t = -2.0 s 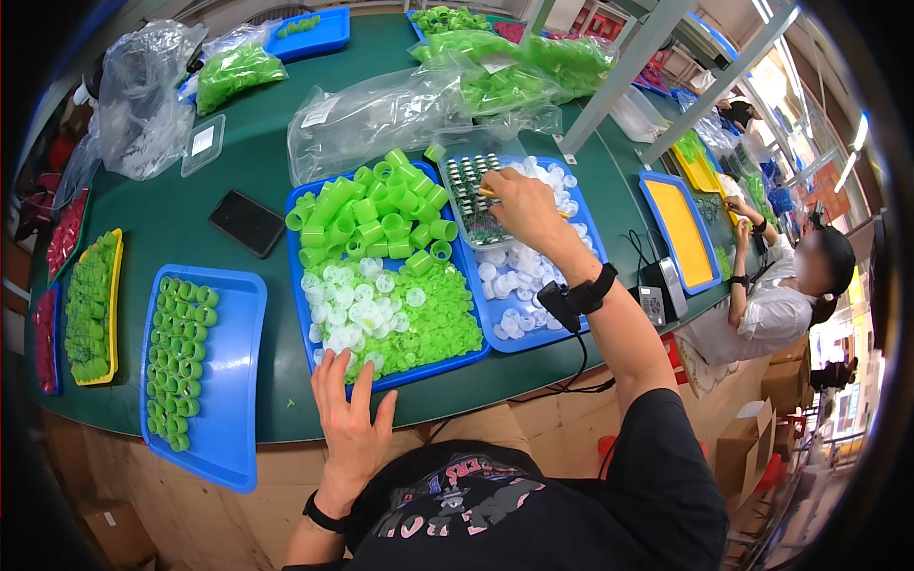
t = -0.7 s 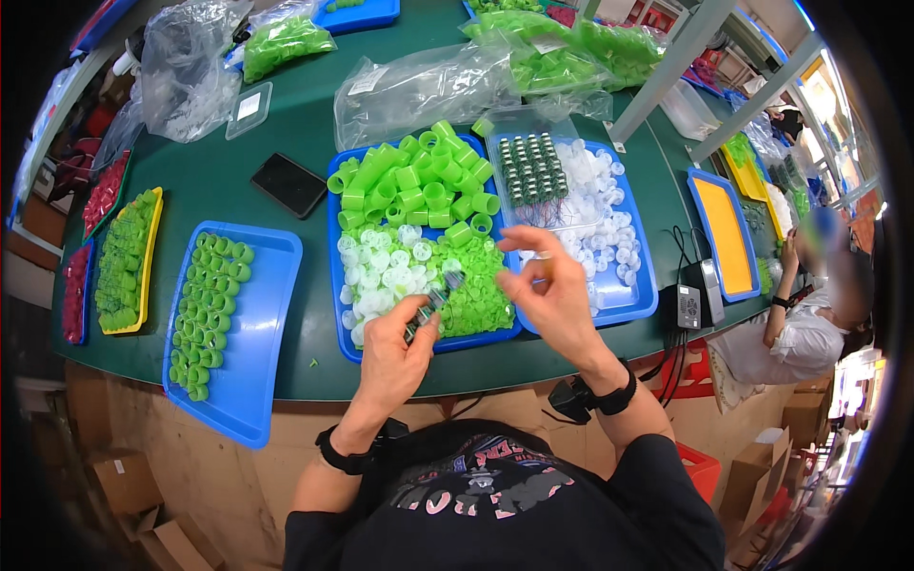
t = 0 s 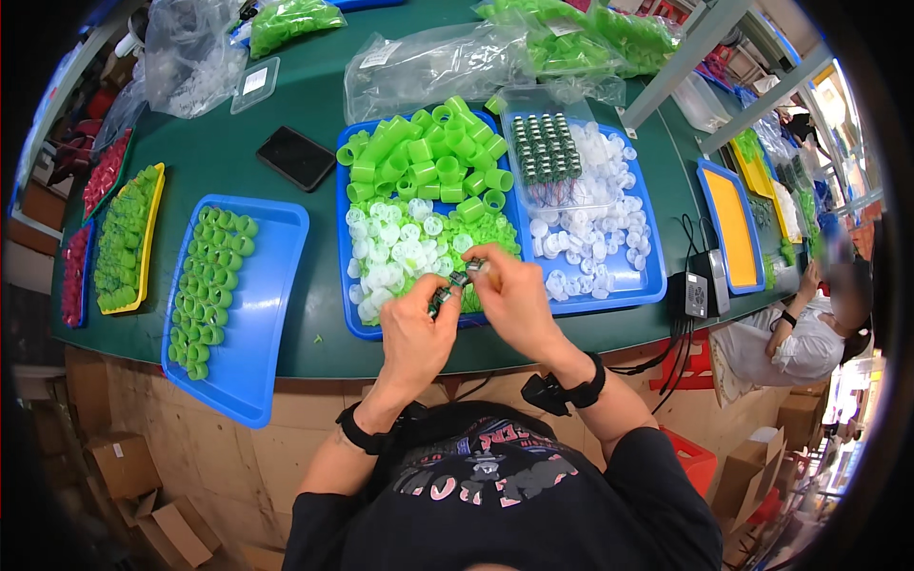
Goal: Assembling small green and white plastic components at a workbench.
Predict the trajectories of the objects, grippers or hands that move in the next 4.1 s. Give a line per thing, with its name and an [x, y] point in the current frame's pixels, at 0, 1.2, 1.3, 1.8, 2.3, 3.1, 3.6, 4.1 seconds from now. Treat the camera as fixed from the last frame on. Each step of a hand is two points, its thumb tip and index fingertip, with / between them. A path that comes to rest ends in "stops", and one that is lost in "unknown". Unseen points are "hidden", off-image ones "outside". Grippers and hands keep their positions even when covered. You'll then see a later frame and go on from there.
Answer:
thin wooden stick: hidden [499, 275] [498, 275] [505, 257] [577, 175] [526, 247] [504, 283] [505, 261]
green circuit board strip with wires: [454, 285] [469, 280] [473, 278] [478, 256] [473, 256] hidden hidden hidden
green circuit board strip with wires: [553, 176] [553, 176] [553, 176] [553, 176] [547, 176] [465, 262] [463, 284] [468, 276]
left hand: [452, 291]/[444, 291] [466, 291]/[462, 254] [471, 288]/[471, 256] [447, 285]/[451, 252] [464, 302]/[462, 273] [453, 274]/[447, 251] [462, 284]/[453, 270] [460, 288]/[460, 265]
right hand: [476, 279]/[470, 255] [486, 286]/[477, 255] [487, 284]/[479, 258] [504, 259]/[498, 234] [553, 169]/[551, 165] [498, 267]/[494, 241] [482, 283]/[486, 262] [475, 275]/[481, 261]

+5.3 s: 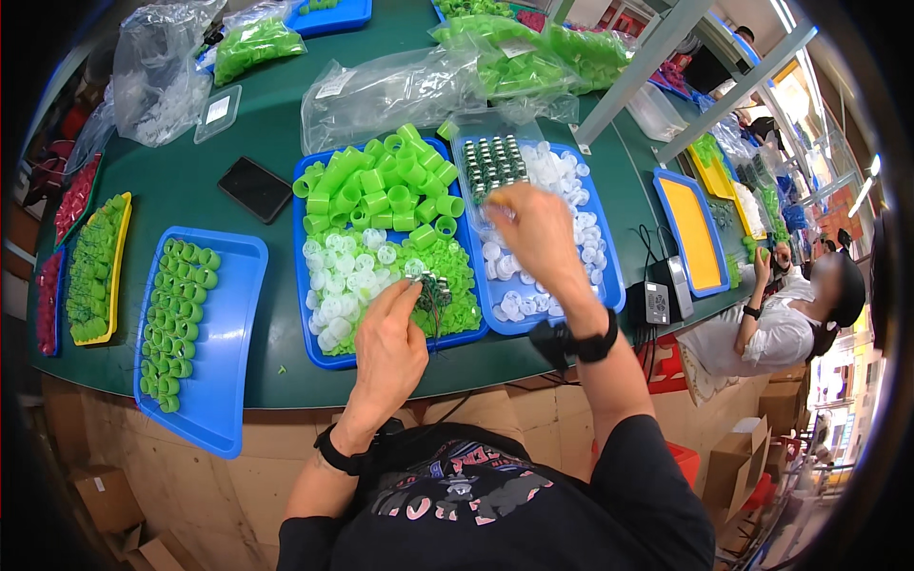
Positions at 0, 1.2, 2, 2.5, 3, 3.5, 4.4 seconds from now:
thin wooden stick: hidden hidden hidden [449, 281] [443, 281] [457, 273] [507, 174]
green circuit board strip with wires: [500, 187] [417, 293] [411, 301] [418, 290] [418, 291] [429, 293] hidden
left hand: [407, 316]/[414, 285] [410, 308]/[411, 280] [412, 302]/[404, 289] [416, 291]/[409, 261] [405, 300]/[401, 269] [398, 305]/[403, 277] [403, 295]/[385, 258]
right hand: [494, 217]/[491, 197] [458, 288]/[454, 253] [432, 295]/[432, 277] [433, 296]/[432, 279] [431, 298]/[426, 279] [456, 274]/[444, 254] [513, 169]/[513, 163]

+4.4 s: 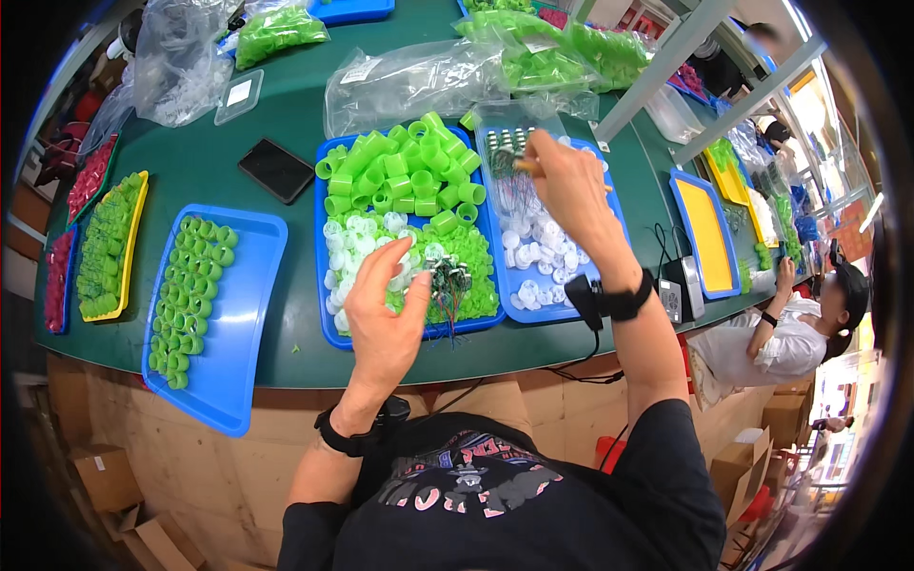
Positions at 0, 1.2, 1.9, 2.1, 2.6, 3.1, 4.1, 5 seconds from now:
thin wooden stick: [528, 166] [466, 282] [469, 269] [464, 267] [473, 266] [481, 264] [545, 169] [484, 278]
green circuit board strip with wires: [510, 164] [418, 289] [435, 276] [432, 271] [433, 277] [445, 266] hidden hidden
green circuit board strip with wires: [518, 168] [518, 168] [518, 168] [518, 168] [518, 168] [518, 168] [514, 172] [418, 293]
left hand: [423, 279]/[407, 241] [423, 294]/[412, 283] [430, 286]/[430, 268] [424, 280]/[424, 256] [414, 289]/[415, 257] [411, 292]/[412, 247] [418, 308]/[418, 280] [433, 297]/[429, 272]
right hand: [535, 162]/[535, 155] [449, 291]/[436, 267] [445, 279]/[440, 266] [446, 273]/[442, 256] [438, 284]/[449, 275] [469, 274]/[475, 263] [521, 161]/[520, 158] [457, 286]/[450, 267]

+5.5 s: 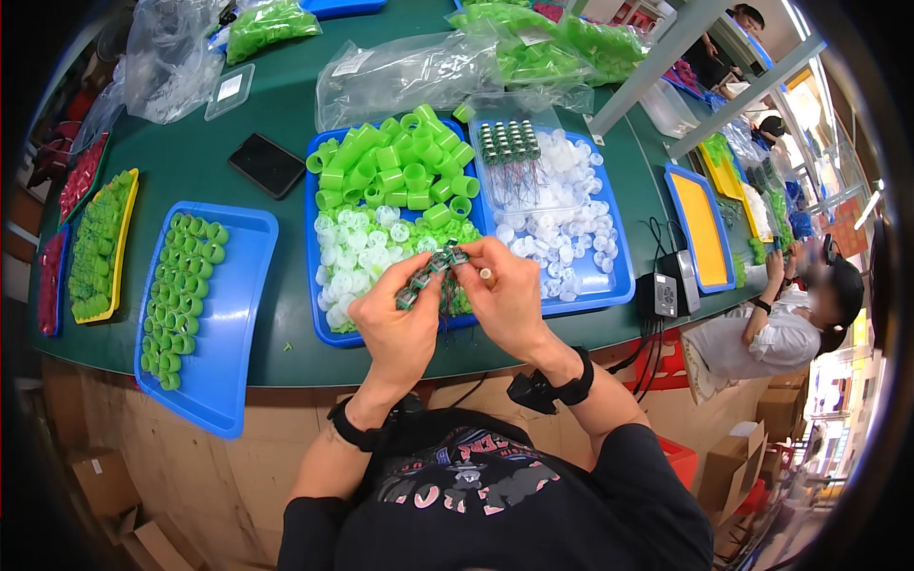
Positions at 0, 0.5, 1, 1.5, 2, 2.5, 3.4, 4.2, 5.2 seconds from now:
thin wooden stick: [486, 276] [476, 252] [478, 246] [460, 250] [516, 166] [555, 151] [476, 299] hidden [468, 267]
green circuit board strip with wires: [430, 274] [444, 263] [432, 254] [438, 256] hidden hidden hidden hidden hidden
green circuit board strip with wires: [511, 153] [511, 153] [511, 153] [511, 153] [509, 151] [507, 150] [428, 286] [437, 262] [428, 263]
left hand: [432, 275]/[426, 256] [444, 264]/[440, 240] [407, 250]/[411, 224] [425, 266]/[425, 228] [425, 288]/[437, 248] [422, 290]/[420, 257] [433, 289]/[430, 272] [436, 260]/[430, 248] [429, 279]/[434, 256]
right hand: [455, 269]/[460, 255] [450, 268]/[451, 245] [463, 270]/[460, 239] [450, 260]/[450, 247] [509, 178]/[510, 156] [527, 140]/[526, 139] [456, 285]/[452, 266] [458, 264]/[458, 227] [453, 271]/[452, 250]

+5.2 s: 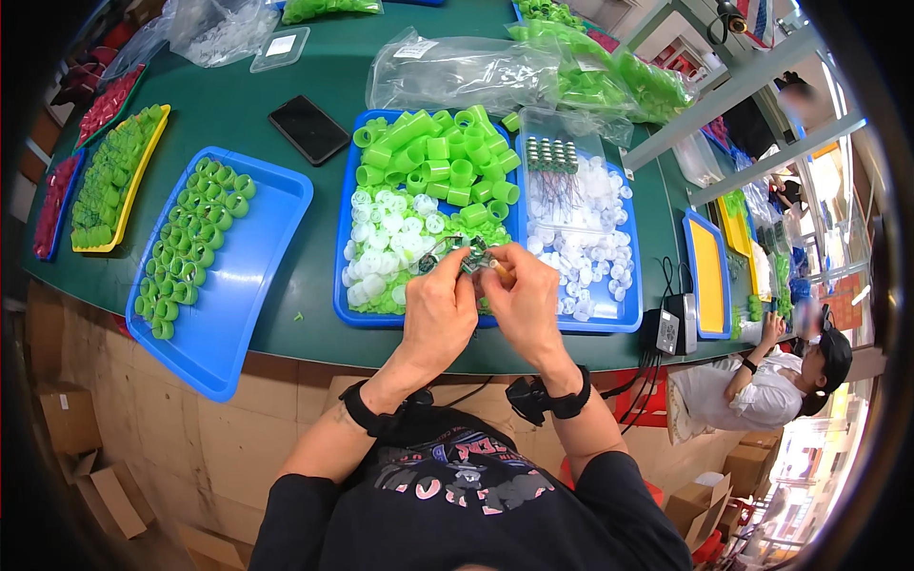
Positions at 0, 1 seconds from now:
thin wooden stick: [500, 270] [494, 334]
green circuit board strip with wires: [460, 258] [437, 296]
left hand: [460, 274]/[467, 253] [432, 340]/[427, 281]
right hand: [485, 270]/[487, 250] [462, 303]/[456, 291]

